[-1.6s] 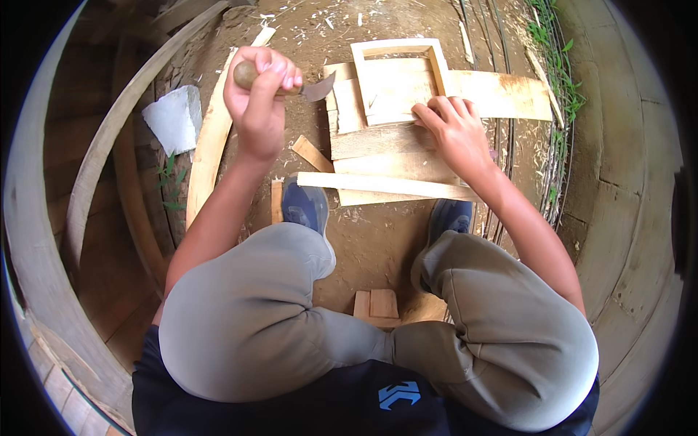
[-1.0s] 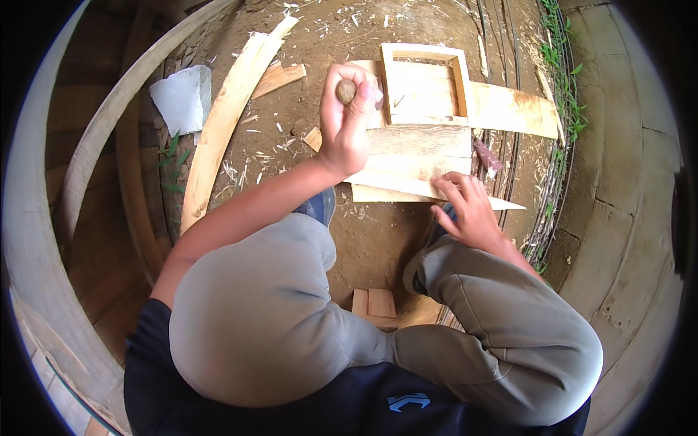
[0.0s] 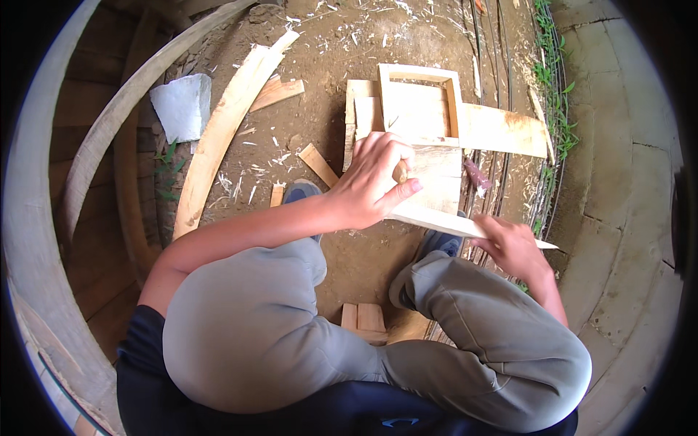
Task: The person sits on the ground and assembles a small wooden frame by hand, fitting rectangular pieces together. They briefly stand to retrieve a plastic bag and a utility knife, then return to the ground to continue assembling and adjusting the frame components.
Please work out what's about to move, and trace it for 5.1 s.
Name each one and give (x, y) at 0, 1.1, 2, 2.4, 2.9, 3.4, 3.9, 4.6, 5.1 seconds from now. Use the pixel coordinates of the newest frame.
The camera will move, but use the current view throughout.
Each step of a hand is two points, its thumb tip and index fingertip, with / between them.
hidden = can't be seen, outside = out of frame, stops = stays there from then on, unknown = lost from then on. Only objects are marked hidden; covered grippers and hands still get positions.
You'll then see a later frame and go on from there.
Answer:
curved carving knife with wooden handle: (401, 170) (369, 140) (301, 103) (290, 108) (337, 121) (347, 105) (364, 88) (389, 64) (374, 73)
narrow wooden strip with pointed end: (453, 223) (485, 77) (480, 81) (504, 126) (492, 157) (477, 155) (475, 129) (507, 167) (506, 170)
small square wooden frame: (421, 105) (421, 105) (421, 105) (425, 117) (412, 103) (398, 96) (437, 25) (388, 163) (394, 168)
wide thin wooden plank: (462, 124) (462, 124) (464, 126) (455, 159) (429, 155) (411, 151) (401, 103) (323, 152) (318, 152)
left hand: (419, 186)/(407, 165) (399, 142)/(384, 141) (309, 91)/(311, 106) (316, 93)/(311, 111) (369, 121)/(332, 139) (369, 107)/(348, 121) outside/(357, 2) (387, 118)/(376, 104) (383, 124)/(384, 108)
right hand: (477, 243)/(481, 221) (510, 141)/(514, 117) (482, 124)/(486, 93) (488, 154)/(498, 129) (464, 165)/(482, 154) (447, 165)/(467, 157) (446, 134)/(459, 123) (485, 178)/(497, 168) (491, 182)/(503, 168)

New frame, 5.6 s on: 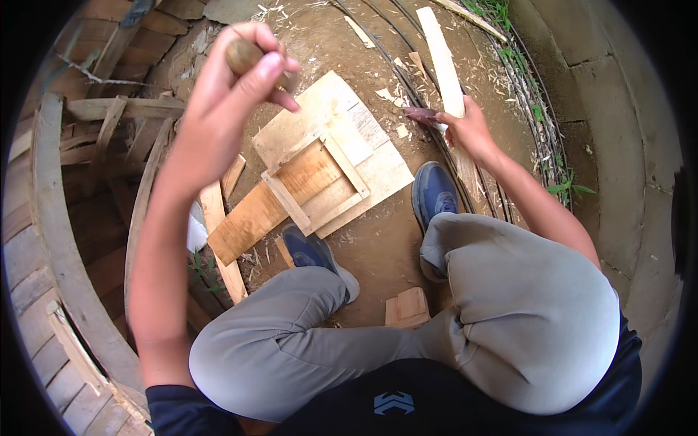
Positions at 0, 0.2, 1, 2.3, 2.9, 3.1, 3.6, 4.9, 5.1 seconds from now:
curved carving knife with wooden handle: (265, 68) (311, 127) (175, 65) (33, 257) (33, 257) (33, 257) hidden hidden hidden
narrow wooden strip with pointed end: (453, 100) (447, 103) (346, 32) hidden (58, 365) (66, 383) (63, 338) (45, 324) (47, 311)
left hand: (278, 58)/(279, 54) (317, 138)/(312, 115) (191, 52)/(181, 72) unknown
right hand: (438, 114)/(446, 102) (437, 117)/(442, 101) (397, 56)/(382, 36) unknown

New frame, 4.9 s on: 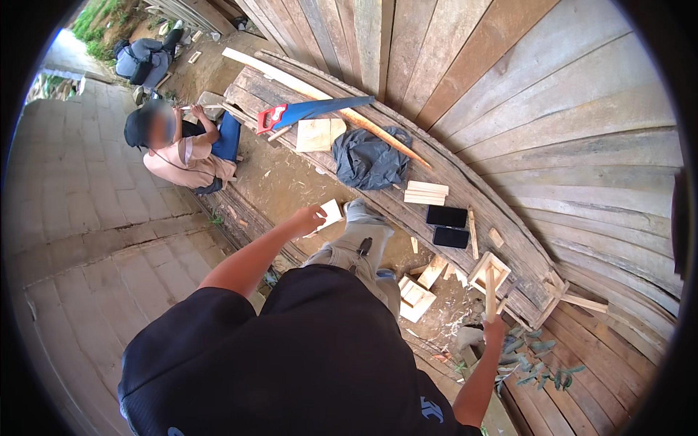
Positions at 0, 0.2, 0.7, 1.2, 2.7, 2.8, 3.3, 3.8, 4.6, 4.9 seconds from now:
narrow wooden strip with pointed end: (491, 299) (493, 297) (494, 287) (486, 280) (175, 172) (172, 167) (168, 137) (162, 113) (166, 56) (182, 40)
left hand: (322, 222)/(323, 217) (312, 225)/(313, 220) (251, 305)/(252, 302) (242, 305)/(241, 300) (168, 242)/(170, 240) (161, 228)/(163, 228) (146, 212)/(148, 211) (146, 186)/(148, 185) (126, 162)/(129, 162) (127, 159)/(129, 160)
right hand: (485, 322)/(493, 319) (489, 317)/(495, 314) (494, 309)/(497, 305) (472, 310)/(488, 302) (186, 167)/(183, 161) (182, 161)/(179, 156) (175, 141)/(176, 132) (163, 125)/(168, 112) (163, 66)/(168, 59) (179, 48)/(184, 42)

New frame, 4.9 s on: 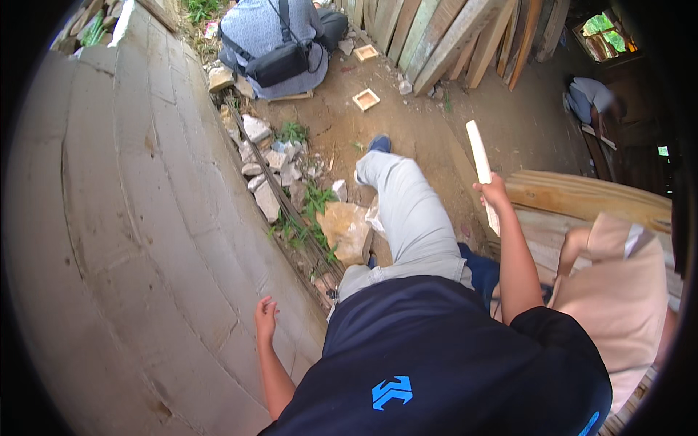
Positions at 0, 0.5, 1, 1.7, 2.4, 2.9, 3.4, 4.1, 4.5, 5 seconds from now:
narrow wooden strip with pointed end: (483, 174) (459, 96) (458, 110) (425, 215) (487, 165) (463, 203) (544, 152) (587, 121) (583, 112) (586, 84)
left hand: (274, 304)/(270, 297) (296, 96)/(296, 97) (261, 98)/(262, 99) (349, 45)/(351, 47) (467, 45)/(467, 46) (526, 90)/(521, 88) (509, 66)/(504, 66) (528, 56)/(526, 57) (563, 52)/(561, 52) (550, 37)/(546, 36)
right hand: (475, 185)/(482, 179) (462, 111)/(468, 107) (457, 121)/(467, 122) (407, 218)/(405, 225) (472, 177)/(480, 182) (446, 197)/(447, 207) (501, 177)/(500, 183) (583, 123)/(587, 126) (584, 116)/(586, 120) (590, 92)/(589, 91)

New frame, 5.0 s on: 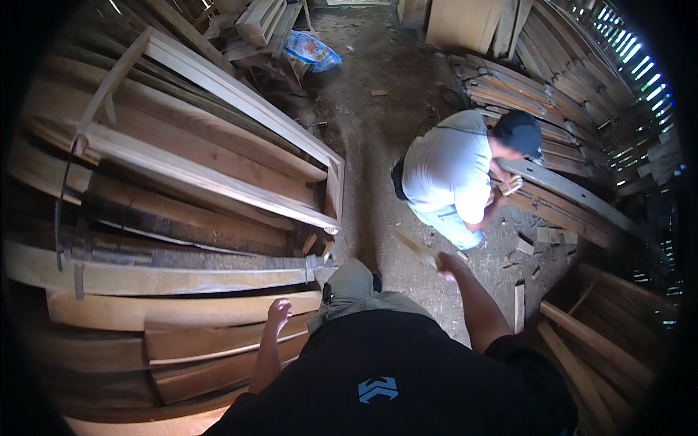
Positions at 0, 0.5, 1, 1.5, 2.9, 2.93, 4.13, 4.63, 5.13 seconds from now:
narrow wooden strip with pointed end: (423, 253) (400, 148) (410, 87) (362, 30) (357, 36) (358, 36) (350, 45) (355, 40) (357, 41)
blue and white plastic bag with flower print: (312, 51) (312, 51) (312, 51) (312, 51) (314, 49) (314, 49) (336, 44) (340, 43) (338, 32)
left hand: (290, 303)/(289, 300) (299, 184)/(298, 184) (326, 90)/(326, 95) (338, 28)/(341, 35) (354, 35)/(356, 36) (355, 34)/(357, 35) (342, 42)/(349, 49) (353, 34)/(354, 41) (350, 39)/(354, 46)
right hand: (441, 273)/(439, 264) (408, 169)/(412, 161) (416, 100)/(419, 97) (378, 36)/(376, 35) (313, 47)/(308, 49) (313, 48)/(306, 48) (359, 36)/(355, 42) (351, 43)/(353, 46) (328, 29)/(330, 32)

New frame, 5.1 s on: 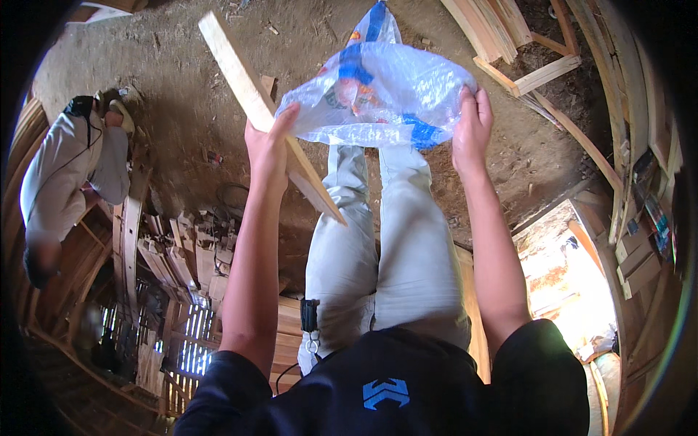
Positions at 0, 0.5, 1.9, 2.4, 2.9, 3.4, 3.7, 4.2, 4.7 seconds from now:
narrow wooden strip with pointed end: (267, 122) (309, 92) (358, 112) (340, 110) (326, 121) (296, 96) (303, 63) outside (72, 183)
blue and white plastic bag with flower print: (376, 89) (419, 61) (397, 99) (395, 93) (405, 87) (454, 124) (568, 176) hidden hidden
long metal file with blue handle: hidden hidden hidden hidden hidden (494, 141) (572, 172) (615, 238) hidden
left hand: (296, 105)/(276, 101) (351, 70)/(319, 63) (374, 182)/(377, 158) (373, 172)/(367, 155) (364, 118)/(345, 119) (330, 89)/(304, 87) (339, 59)/(305, 56) outside (90, 166)/(95, 165)
right hand: (467, 88)/(458, 84) (472, 101)/(473, 90) (343, 68)/(350, 67) (354, 65)/(361, 65) (391, 93)/(396, 96) (514, 188)/(509, 161) (573, 243)/(567, 202) (598, 305)/(607, 254) unknown

